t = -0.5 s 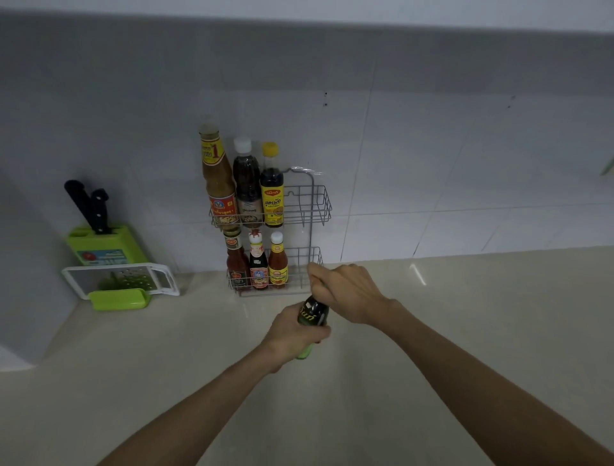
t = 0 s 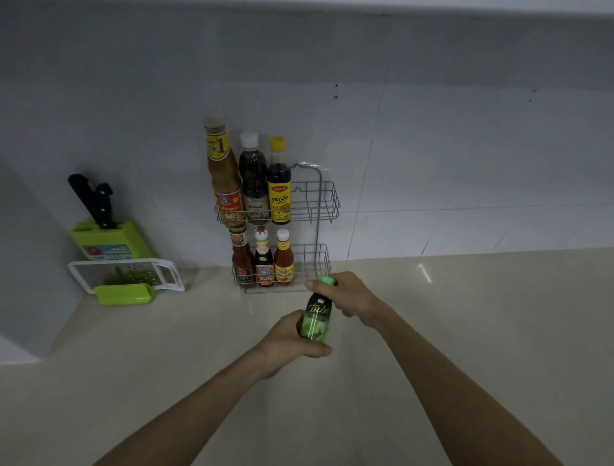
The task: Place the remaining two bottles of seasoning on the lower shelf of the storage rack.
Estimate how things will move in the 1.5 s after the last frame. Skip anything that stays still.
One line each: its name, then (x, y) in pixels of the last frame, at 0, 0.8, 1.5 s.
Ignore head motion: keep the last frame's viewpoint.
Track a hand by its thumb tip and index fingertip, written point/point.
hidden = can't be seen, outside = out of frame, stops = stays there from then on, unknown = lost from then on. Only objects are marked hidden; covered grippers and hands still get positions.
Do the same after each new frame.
small dark sauce bottle with green cap and label: (318, 310) (307, 255) (301, 265)
left hand: (333, 354)/(321, 326) (298, 291)/(276, 253) (294, 294)/(276, 254)
right hand: (304, 281)/(327, 296) (299, 263)/(309, 251) (304, 269)/(306, 255)

